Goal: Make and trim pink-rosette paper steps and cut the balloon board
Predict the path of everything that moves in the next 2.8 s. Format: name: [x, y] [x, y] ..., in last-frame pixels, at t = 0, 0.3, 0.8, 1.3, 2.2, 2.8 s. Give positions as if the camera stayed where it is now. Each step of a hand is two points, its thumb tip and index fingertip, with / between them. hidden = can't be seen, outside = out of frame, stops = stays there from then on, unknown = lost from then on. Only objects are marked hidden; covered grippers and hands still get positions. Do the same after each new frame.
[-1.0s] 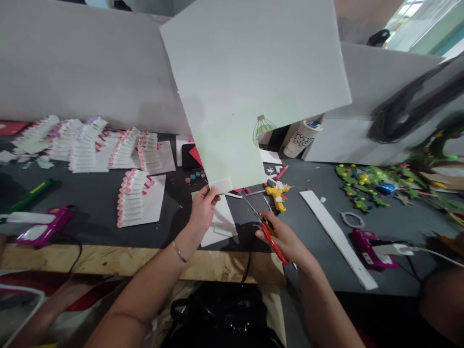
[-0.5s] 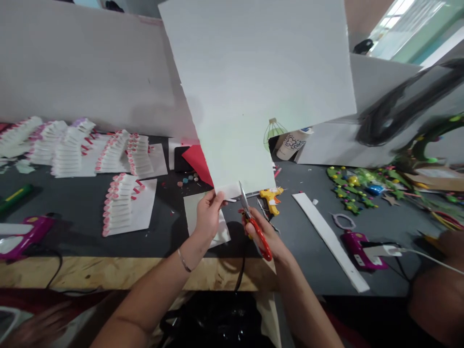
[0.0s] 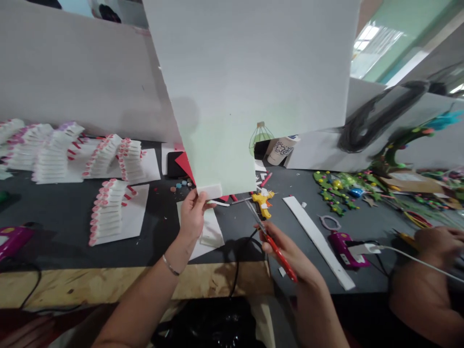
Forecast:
large white-green board with balloon drawing: [243, 82] [250, 84] [244, 99] [246, 104] [248, 107] [247, 108]
red-handled scissors: [269, 239] [266, 243] [246, 227] [245, 229] stops
small white rectangular strip: [210, 191] [214, 195] [220, 199] stops
left hand: [208, 193]/[208, 191] [212, 196]/[211, 193] [217, 199]/[217, 198] stops
right hand: [260, 243]/[253, 229] [255, 244]/[252, 230] [238, 230]/[232, 221] [237, 232]/[231, 222] [233, 233]/[232, 225] [233, 232]/[232, 228]

